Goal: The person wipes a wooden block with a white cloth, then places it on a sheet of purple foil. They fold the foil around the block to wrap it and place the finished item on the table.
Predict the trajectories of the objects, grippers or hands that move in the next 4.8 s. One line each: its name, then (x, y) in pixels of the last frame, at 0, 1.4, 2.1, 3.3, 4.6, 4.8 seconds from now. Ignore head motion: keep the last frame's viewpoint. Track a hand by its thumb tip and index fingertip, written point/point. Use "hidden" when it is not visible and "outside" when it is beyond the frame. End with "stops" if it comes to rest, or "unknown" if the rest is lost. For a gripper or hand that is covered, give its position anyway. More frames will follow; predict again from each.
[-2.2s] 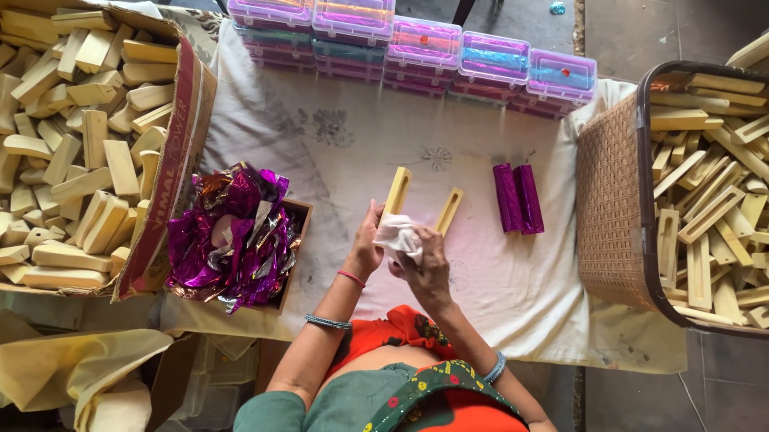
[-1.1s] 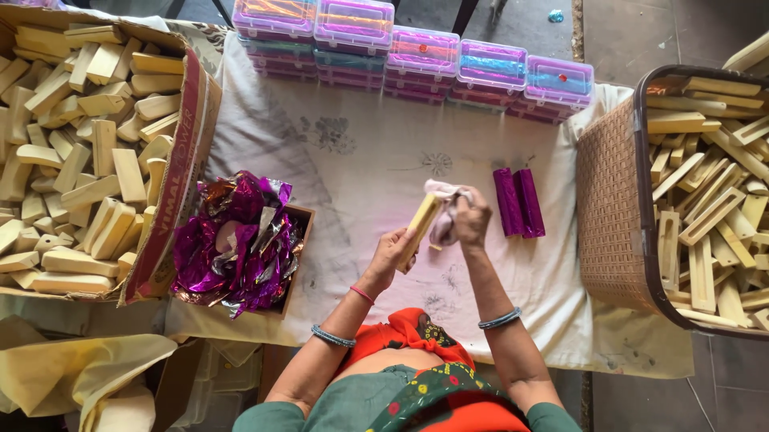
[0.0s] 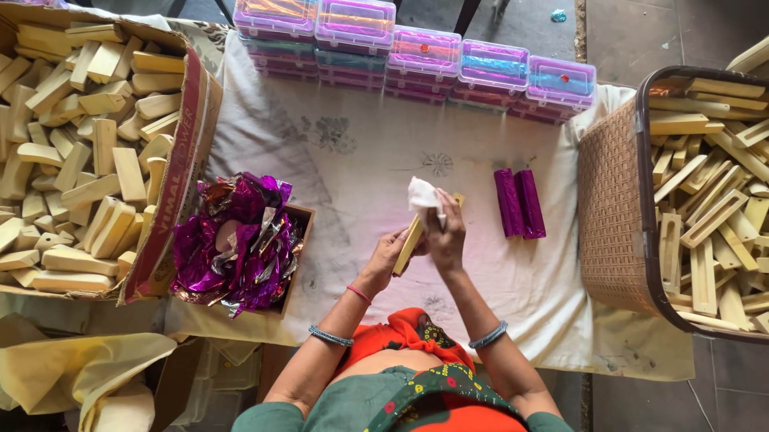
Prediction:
white cloth: (425, 200) (434, 206) (419, 208) (431, 208) (433, 220) (414, 239)
right hand: (429, 209)/(436, 193) (438, 224)/(439, 204) (426, 227)/(425, 205) (433, 215)/(437, 200) (435, 230)/(440, 214) (421, 256)/(422, 232)

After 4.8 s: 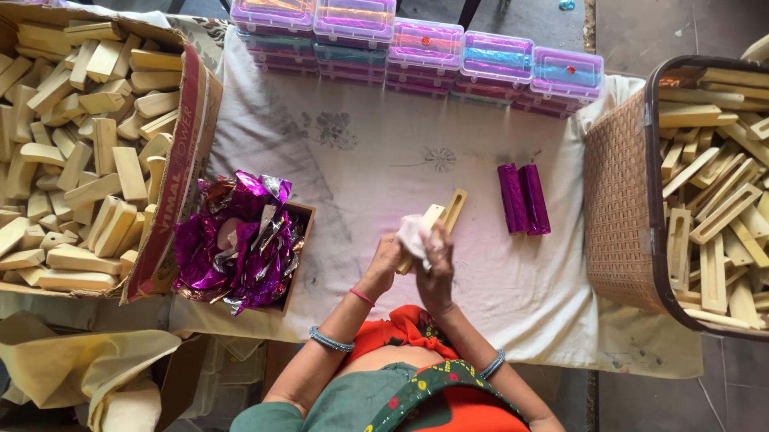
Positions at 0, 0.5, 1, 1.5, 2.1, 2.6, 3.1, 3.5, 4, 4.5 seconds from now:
slotted wooden block: (421, 236) (420, 253) (429, 242) (416, 241) (417, 241) (413, 242) (412, 239) (404, 223) (407, 236) (409, 247)
white cloth: (413, 238) (433, 222) (448, 212) (409, 225) (444, 215) (419, 231) (420, 238) (399, 288) (415, 235) (414, 233)
left hand: (406, 229)/(418, 241) (415, 234)/(426, 257) (424, 252)/(429, 257) (400, 227)/(414, 251) (407, 231)/(417, 252) (404, 232)/(417, 245) (405, 235)/(414, 253) (392, 223)/(402, 237) (399, 231)/(414, 237) (397, 232)/(407, 260)
right hand: (421, 255)/(421, 231) (438, 233)/(448, 213) (459, 218)/(457, 211) (422, 251)/(413, 233) (453, 223)/(454, 205) (425, 250)/(421, 237) (425, 258)/(418, 244) (419, 280)/(410, 276) (410, 238)/(415, 227) (409, 248)/(406, 232)

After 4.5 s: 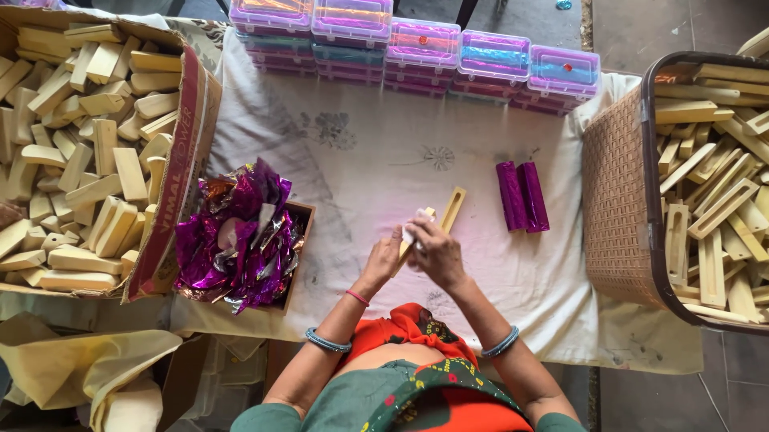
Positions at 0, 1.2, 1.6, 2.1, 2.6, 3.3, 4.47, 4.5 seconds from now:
slotted wooden block: (410, 242) (417, 237) (407, 220) (409, 218) (410, 224) (409, 219) (410, 240) (407, 236)
white cloth: (415, 228) (440, 222) (403, 255) (401, 253) (418, 238) (399, 293) (435, 263) (438, 268)
left hand: (397, 228)/(407, 256) (409, 226)/(423, 248) (395, 223)/(406, 235) (395, 219)/(402, 232) (402, 222)/(417, 229) (403, 226)/(405, 216) (408, 239)/(414, 248) (406, 236)/(411, 246)
right hand: (410, 243)/(406, 227) (439, 216)/(446, 200) (400, 263)/(403, 247) (398, 266)/(398, 248) (417, 245)/(418, 222) (403, 271)/(392, 260) (442, 244)/(446, 244) (443, 249)/(447, 248)

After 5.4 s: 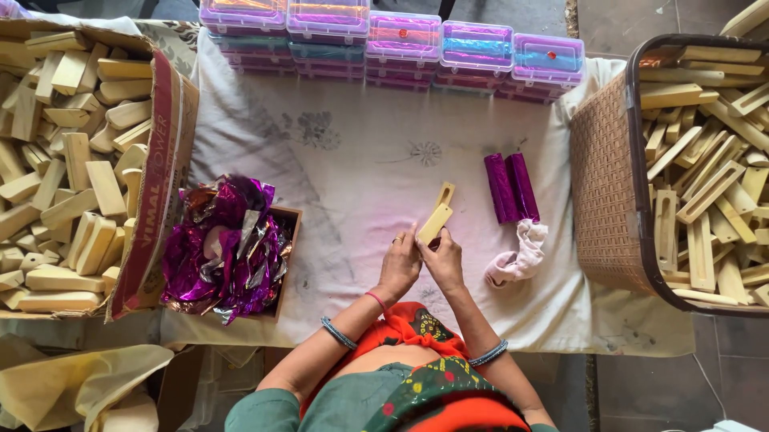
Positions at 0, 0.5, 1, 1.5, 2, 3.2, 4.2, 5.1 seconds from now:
slotted wooden block: (433, 226) (432, 226) (443, 214) (438, 212) (438, 212) (466, 208) stops
white cloth: (518, 256) (518, 256) (518, 256) (518, 256) (518, 256) (518, 256) (518, 256) (509, 277)
left hand: (418, 254)/(413, 222) (420, 264)/(408, 232) (377, 257)/(386, 253) stops
right hand: (417, 238)/(431, 237) (435, 236)/(455, 222) (435, 220)/(457, 206) (430, 219)/(448, 208) (426, 219)/(453, 211) (457, 218)/(475, 212) (459, 217)/(475, 209) (511, 279)/(518, 265)

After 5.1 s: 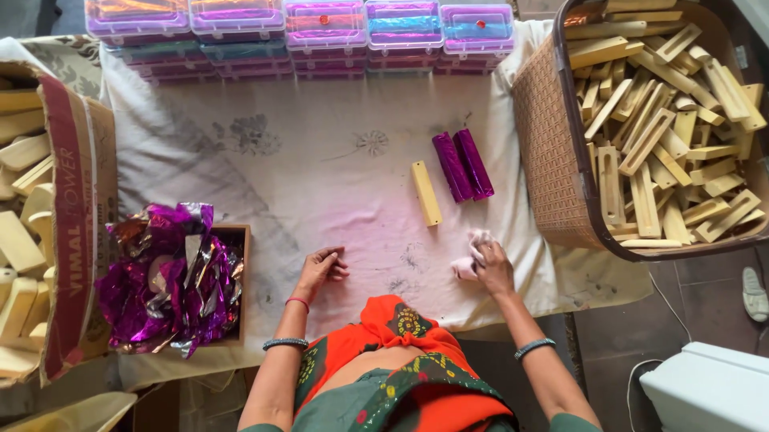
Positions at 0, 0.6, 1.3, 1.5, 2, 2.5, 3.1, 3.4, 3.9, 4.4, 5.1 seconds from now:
white cloth: (472, 257) (519, 240) stops
silver and orange foil sheet: hidden hidden hidden hidden (214, 266) (213, 265) (216, 264) (216, 264) (221, 261) (223, 253) (334, 221)
left hand: (335, 252)/(343, 248) (332, 254)/(339, 250) (228, 279)/(234, 270) (155, 277)/(136, 272) (269, 285)/(254, 267) (264, 282)/(247, 268) (265, 283)/(252, 269) (213, 300)/(189, 291) (225, 299)/(207, 291) (225, 290)/(202, 279) (271, 270)/(249, 247)
right hand: (476, 257)/(481, 242) (423, 222)/(452, 198) (414, 228)/(457, 204) (415, 229)/(458, 204) (382, 265)/(395, 241) (222, 261)/(206, 256) (227, 265)/(195, 261) (230, 266)/(200, 256) (216, 268)/(210, 261) (214, 237)/(210, 235) (379, 204)/(376, 212)

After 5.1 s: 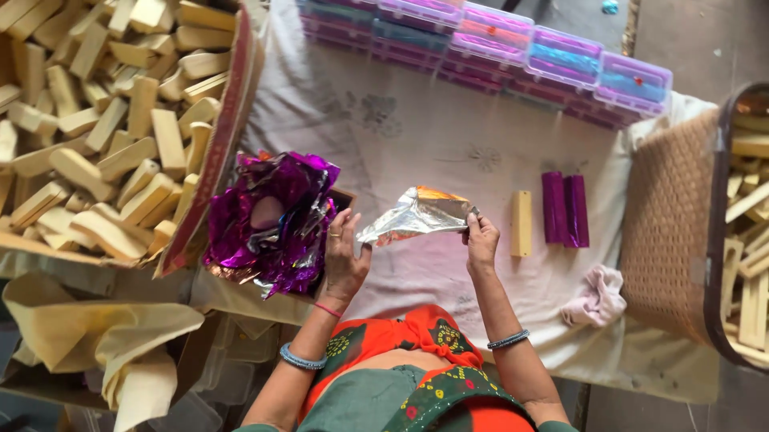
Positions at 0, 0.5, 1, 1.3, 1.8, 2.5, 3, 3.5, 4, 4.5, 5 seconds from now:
white cloth: (596, 299) (596, 299) (596, 299) (596, 299) (596, 299) (605, 290) (598, 295) (447, 227) (449, 204) (440, 196) (430, 243)
silver and orange foil sheet: (418, 215) (436, 219) (441, 223) (436, 220) (438, 221) (440, 217) (437, 219) (440, 224) (434, 225) (435, 220) (448, 217)
left hand: (367, 242)/(357, 214) (416, 236)/(412, 217) (421, 250)/(416, 231) (430, 250)/(437, 224) (438, 259)/(449, 223) (440, 256)/(452, 221) (439, 256)/(448, 219) (430, 255)/(436, 221) (415, 271)/(399, 216) (415, 273)/(395, 219) (430, 220)/(432, 199)
right hand: (472, 213)/(466, 220) (481, 218)/(478, 227) (484, 221)/(486, 230) (479, 212)/(484, 214) (494, 227)/(501, 215) (568, 314)/(604, 278) (583, 283)/(600, 270) (440, 236)/(450, 223) (426, 215)/(433, 200) (424, 195)/(437, 178) (408, 258)/(408, 238)

